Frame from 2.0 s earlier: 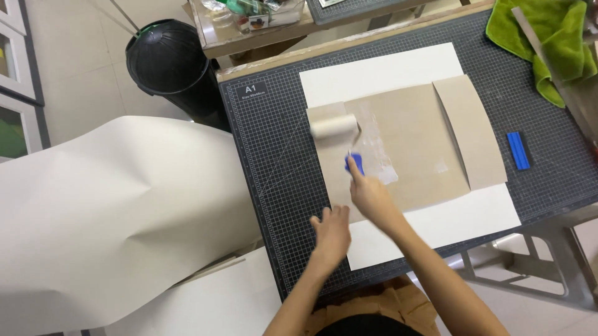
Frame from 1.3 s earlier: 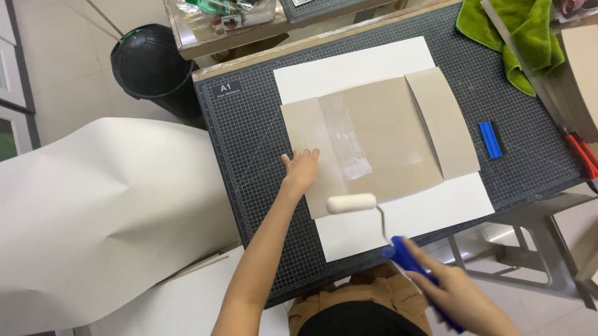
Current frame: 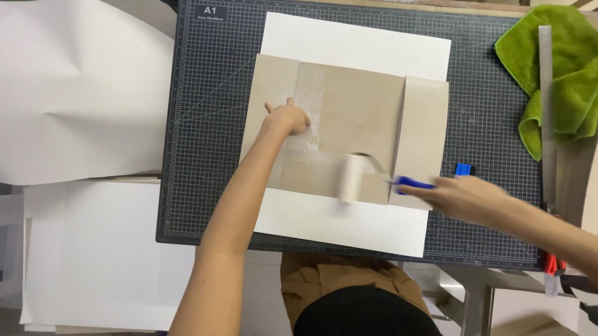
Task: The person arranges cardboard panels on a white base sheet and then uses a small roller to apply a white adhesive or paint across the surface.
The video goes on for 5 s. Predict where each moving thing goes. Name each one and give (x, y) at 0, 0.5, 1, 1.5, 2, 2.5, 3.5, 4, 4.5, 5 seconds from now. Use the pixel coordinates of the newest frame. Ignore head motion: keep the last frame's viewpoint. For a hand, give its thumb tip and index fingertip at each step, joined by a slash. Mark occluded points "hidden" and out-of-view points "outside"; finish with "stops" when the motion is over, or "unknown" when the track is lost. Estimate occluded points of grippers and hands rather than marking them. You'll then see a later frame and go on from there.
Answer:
small paint roller with blue handle: (399, 184) (400, 183) (341, 178) (309, 235) (295, 207) (299, 139) (299, 129) (283, 137) (266, 99) (265, 80)
left hand: (299, 124)/(309, 123) (301, 124)/(309, 125) (297, 123)/(309, 125) (294, 118)/(311, 124) (302, 126)/(314, 122) (271, 147)/(280, 141) (272, 197)/(288, 179) (282, 207)/(297, 179) (280, 207)/(298, 180) (270, 207)/(291, 180)
right hand: (427, 202)/(400, 193) (426, 200)/(400, 192) (358, 198)/(338, 183) (299, 265)/(308, 235) (288, 233)/(296, 204) (288, 158)/(296, 139) (292, 144)/(301, 134) (274, 145)/(283, 139) (256, 106)/(265, 100) (258, 89)/(266, 80)

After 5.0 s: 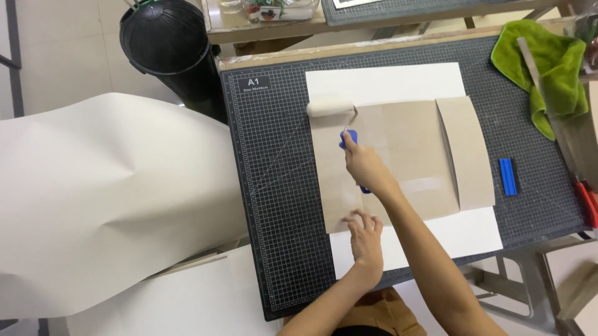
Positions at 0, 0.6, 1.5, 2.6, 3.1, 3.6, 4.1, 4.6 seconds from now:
small paint roller with blue handle: (348, 135) (374, 262) (393, 148) (459, 206) (466, 218) (500, 186) (496, 165) (475, 128)
left hand: (358, 248)/(370, 217) (356, 165)/(378, 158) (360, 184)/(360, 168) (361, 211)/(365, 198) stops
right hand: (347, 146)/(342, 134) (377, 294)/(372, 261) (394, 163)/(387, 147) (462, 216)/(448, 203) (471, 236)/(459, 216) (507, 197)/(491, 186) (506, 173)/(485, 163) (479, 138)/(465, 125)

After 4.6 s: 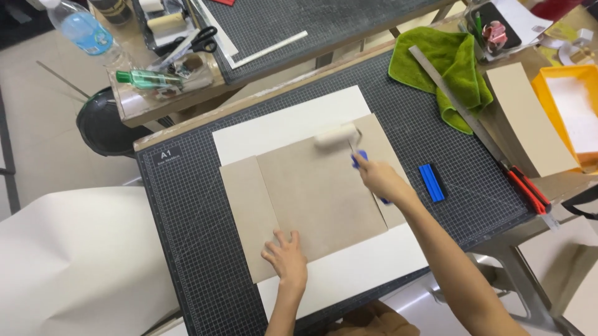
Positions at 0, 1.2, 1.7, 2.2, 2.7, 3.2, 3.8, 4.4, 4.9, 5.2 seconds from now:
small paint roller with blue handle: (359, 156) (398, 238) (445, 196) (396, 209) (411, 209) (351, 232) (321, 245) (416, 201) (409, 216) (493, 182)
left hand: (290, 255)/(294, 237) (298, 255)/(294, 233) (278, 258)/(292, 242) (278, 255)/(294, 239) (284, 245)/(292, 238) (282, 218)/(284, 200) (280, 207)/(286, 196) (276, 213)/(286, 200) stops
right hand: (361, 165)/(354, 153) (401, 261)/(394, 235) (481, 203)/(448, 194) (426, 212)/(398, 209) (440, 208)/(417, 209) (375, 232)/(355, 236) (345, 245)/(324, 250) (443, 204)/(415, 202) (433, 233)/(412, 208) (487, 206)/(508, 178)

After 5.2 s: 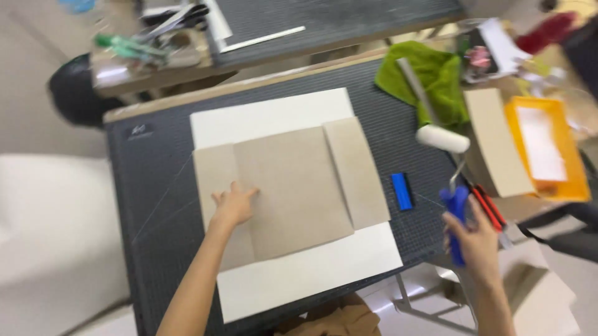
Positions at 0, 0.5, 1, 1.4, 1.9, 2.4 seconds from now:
small paint roller with blue handle: (454, 194) (553, 182) (395, 258) (369, 165) (363, 141) (394, 235)
left hand: (246, 205)/(258, 190) (240, 205)/(256, 190) (337, 250)/(337, 234) (351, 242)/(355, 224) (354, 243)/(356, 223) (342, 184)/(348, 171)
right hand: (445, 216)/(467, 192) (538, 195)/(548, 190) (397, 287)/(398, 259) (373, 184)/(368, 165) (366, 157)/(362, 140) (396, 263)/(394, 234)

